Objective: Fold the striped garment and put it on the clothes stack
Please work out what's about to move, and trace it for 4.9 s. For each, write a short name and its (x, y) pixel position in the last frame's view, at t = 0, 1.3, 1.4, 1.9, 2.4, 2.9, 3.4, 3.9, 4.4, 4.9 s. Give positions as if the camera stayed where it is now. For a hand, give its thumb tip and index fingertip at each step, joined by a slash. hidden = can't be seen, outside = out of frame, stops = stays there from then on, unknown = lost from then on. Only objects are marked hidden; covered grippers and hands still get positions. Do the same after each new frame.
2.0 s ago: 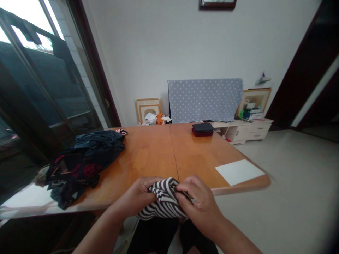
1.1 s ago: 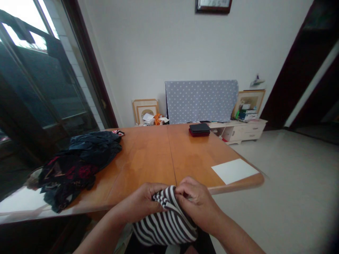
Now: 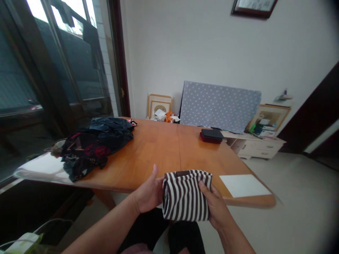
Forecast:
brown and white striped garment: (186, 195) (188, 187) (187, 188) (185, 189) (183, 190) (183, 176) (186, 175) (182, 186) (186, 185) (191, 176)
left hand: (159, 167)/(182, 180) (177, 184)/(181, 177) (177, 186)/(180, 175) (174, 195)/(176, 179) (170, 172)/(177, 172) (180, 169)/(179, 166) (180, 167)/(181, 166) (178, 172)/(181, 168) (176, 158)/(185, 166) (180, 159)/(192, 170)
right hand: (201, 182)/(196, 179) (201, 176)/(195, 175) (201, 177)/(198, 174) (200, 191)/(201, 178) (197, 180)/(195, 176) (204, 170)/(194, 173) (201, 176)/(200, 169) (216, 168)/(197, 177) (199, 180)/(195, 177) (201, 176)/(195, 175)

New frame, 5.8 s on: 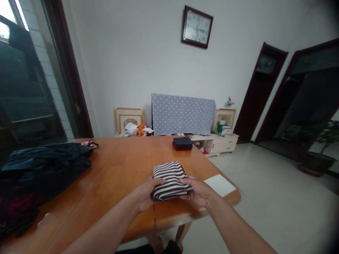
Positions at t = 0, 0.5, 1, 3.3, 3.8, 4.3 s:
brown and white striped garment: (171, 180) (182, 139) (185, 132) (186, 137) stops
left hand: (166, 180)/(167, 176) (181, 140)/(179, 136) (184, 133)/(183, 131) (187, 138)/(186, 135) (187, 138)/(186, 136) (171, 145)/(168, 143)
right hand: (181, 182)/(178, 178) (189, 140)/(188, 139) (191, 134)/(191, 132) unknown

